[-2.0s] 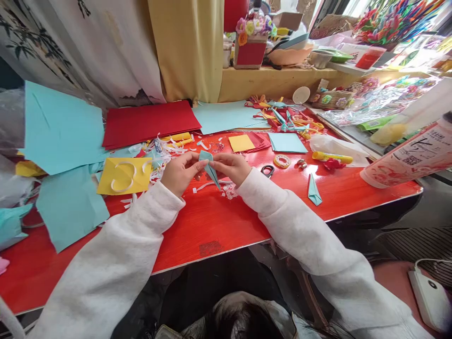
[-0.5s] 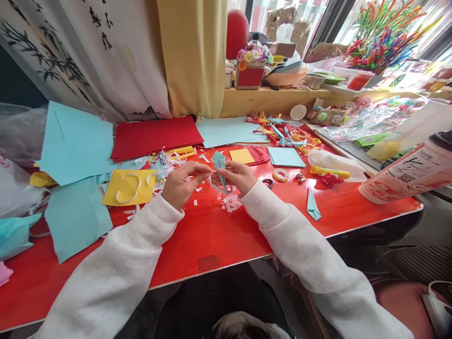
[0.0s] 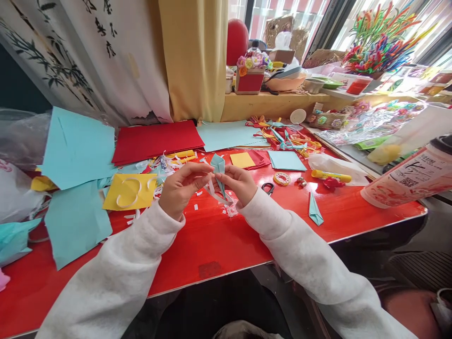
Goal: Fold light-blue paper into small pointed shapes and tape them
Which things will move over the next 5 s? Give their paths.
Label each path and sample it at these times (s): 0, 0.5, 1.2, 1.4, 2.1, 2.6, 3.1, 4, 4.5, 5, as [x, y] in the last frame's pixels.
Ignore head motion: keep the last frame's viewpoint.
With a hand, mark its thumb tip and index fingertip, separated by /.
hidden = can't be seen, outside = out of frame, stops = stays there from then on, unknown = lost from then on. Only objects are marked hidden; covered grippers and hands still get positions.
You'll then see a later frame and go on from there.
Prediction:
folded light-blue pointed paper: [219, 171] [214, 172] [211, 175] [211, 175] [209, 177] [208, 178] [208, 177] [203, 182] [186, 173] [184, 171]
thin roll of white tape: [220, 194] [221, 200] [214, 198] [214, 199] [211, 199] [210, 200] [210, 202] [212, 199] hidden hidden
left hand: [211, 178]/[213, 170] [212, 178]/[205, 157] [210, 177]/[203, 165] [209, 177]/[204, 165] [211, 178]/[208, 173] [211, 180]/[205, 174] [212, 180]/[209, 180] [196, 167]/[196, 173] [173, 158]/[174, 163] [168, 155]/[169, 162]
right hand: [216, 173]/[218, 175] [213, 180]/[211, 177] [213, 182]/[209, 181] [214, 182]/[210, 182] [214, 184]/[208, 182] [212, 186]/[206, 184] [213, 186]/[206, 183] [208, 183]/[202, 180] [206, 192]/[212, 199] [208, 183]/[210, 194]

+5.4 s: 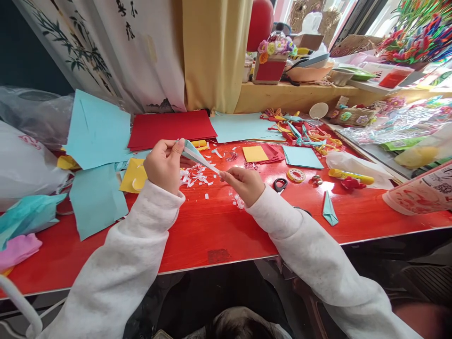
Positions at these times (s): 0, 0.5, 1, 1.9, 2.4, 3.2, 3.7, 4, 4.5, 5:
folded light-blue pointed paper: [197, 156] [198, 155] [199, 157] [195, 155] [223, 190] [227, 202] [229, 204] [226, 206] [220, 201] [226, 199]
thin roll of white tape: hidden hidden hidden [232, 158] [242, 142] [231, 151] [234, 155] [224, 157] [230, 166] [231, 168]
black-handled scissors: [280, 186] [280, 186] [280, 186] [280, 186] [280, 186] [280, 186] [280, 186] [280, 186] [280, 186] [285, 200]
left hand: [183, 140]/[184, 148] [184, 137]/[188, 145] [206, 156]/[203, 156] [213, 160]/[214, 154] [232, 177]/[234, 173] [234, 185]/[232, 185] [236, 189]/[232, 187] [236, 191]/[228, 190] [232, 180]/[232, 179] [234, 182]/[238, 174]
right hand: [221, 173]/[222, 182] [222, 172]/[222, 181] [224, 171]/[223, 178] [229, 169]/[228, 171] [237, 163]/[234, 160] [234, 170]/[227, 170] [232, 171]/[228, 172] [230, 173]/[227, 176] [232, 178]/[234, 176] [292, 208]/[276, 184]

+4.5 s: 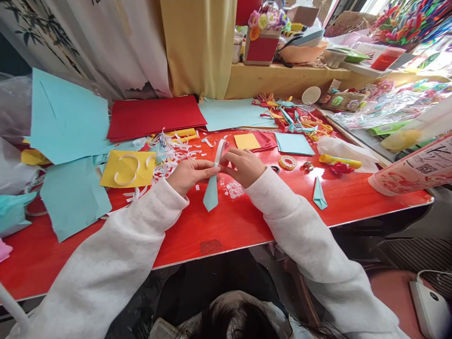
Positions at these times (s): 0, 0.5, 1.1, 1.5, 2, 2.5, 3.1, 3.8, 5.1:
folded light-blue pointed paper: [211, 192] [217, 190] [221, 195] [226, 189] [233, 195] [234, 193] [236, 197] [236, 196] [233, 192]
thin roll of white tape: [220, 154] [221, 157] [227, 162] [224, 159] [228, 162] [224, 161] [225, 163] [224, 162] [218, 163]
black-handled scissors: [273, 170] [277, 188] [270, 186] [256, 187] [247, 191] [242, 193] [241, 194] [240, 194] [240, 197]
left hand: [222, 170]/[223, 169] [224, 171]/[228, 163] [228, 177]/[230, 166] [226, 176]/[228, 157] [232, 179]/[234, 158] [232, 180]/[233, 159] [236, 184]/[235, 161] [235, 184]/[235, 159] [227, 174]/[228, 154]
right hand: [223, 168]/[225, 166] [283, 195]/[268, 172] [277, 193]/[267, 183] [263, 211]/[249, 187] [241, 205]/[235, 193] [235, 209]/[243, 209] [234, 207]/[239, 206] [234, 203]/[239, 207] [235, 211]/[246, 215]

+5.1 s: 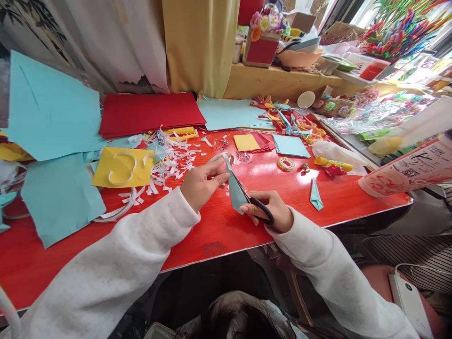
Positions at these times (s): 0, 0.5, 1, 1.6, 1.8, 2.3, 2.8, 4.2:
folded light-blue pointed paper: [237, 193] [237, 193] [238, 193] [241, 200] [241, 200] [244, 202] [245, 204] [220, 213]
left hand: [232, 175]/[231, 154] [233, 175]/[232, 156] [232, 176]/[233, 156] [236, 182]/[237, 158] [237, 182]/[238, 158] [237, 183]/[238, 159] [240, 185]/[239, 158] [228, 192]/[237, 163]
right hand: [239, 213]/[250, 216] [240, 208]/[252, 215] [240, 208]/[251, 215] [241, 204]/[252, 214] [241, 205]/[253, 215] [240, 203]/[252, 214] [239, 205]/[254, 214] [240, 208]/[245, 211]

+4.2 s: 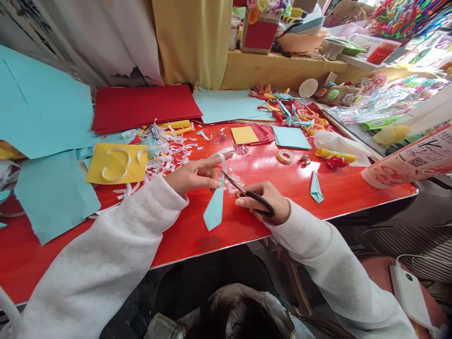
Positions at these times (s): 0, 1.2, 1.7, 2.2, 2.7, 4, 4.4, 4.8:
folded light-blue pointed paper: [215, 207] [208, 203] [199, 204] [195, 205] [193, 193] [189, 177] [193, 192] [220, 195]
thin roll of white tape: [220, 158] [202, 164] [203, 165] [209, 162] [197, 155] [199, 151] [199, 151] [169, 134]
black-handled scissors: [248, 194] [239, 192] [247, 194] [255, 194] [256, 184] [242, 164] stops
left hand: [222, 186]/[233, 156] [206, 184]/[204, 184] [210, 175]/[216, 174] [206, 170]/[221, 174] [206, 156]/[207, 153] [198, 145]/[197, 134] [193, 141]/[189, 131] [167, 121]/[166, 119]
right hand: [235, 202]/[241, 205] [245, 202]/[240, 177] [252, 203]/[248, 177] [258, 210]/[261, 165] [264, 186]/[268, 160] [192, 179]/[197, 177] [190, 183]/[200, 188] [233, 167]/[233, 169]

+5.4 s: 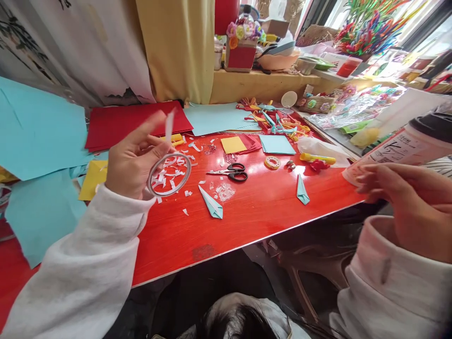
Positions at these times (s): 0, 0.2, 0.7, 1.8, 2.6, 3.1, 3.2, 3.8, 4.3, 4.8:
folded light-blue pointed paper: [212, 203] [212, 203] [212, 203] [213, 193] [212, 151] [209, 154] [209, 155] [210, 157] stops
folded light-blue pointed paper: [302, 190] [302, 190] [276, 187] [282, 179] stops
thin roll of white tape: [169, 174] [170, 173] [167, 171] [161, 183] [192, 198] [192, 201] [192, 201] [194, 203] stops
left hand: [173, 145]/[164, 124] [174, 144]/[163, 123] [171, 144]/[154, 131] [168, 154]/[161, 151] [199, 167]/[199, 177] [201, 168]/[201, 183] [201, 168]/[201, 184] [203, 170]/[202, 187] stops
right hand: [376, 176]/[367, 166] [335, 197]/[334, 187] [291, 194]/[282, 186] [212, 204]/[210, 187] [210, 154]/[201, 161] [208, 158]/[201, 167] [207, 159]/[203, 168] [204, 162]/[201, 171] [207, 157]/[202, 172] [206, 156]/[203, 170]

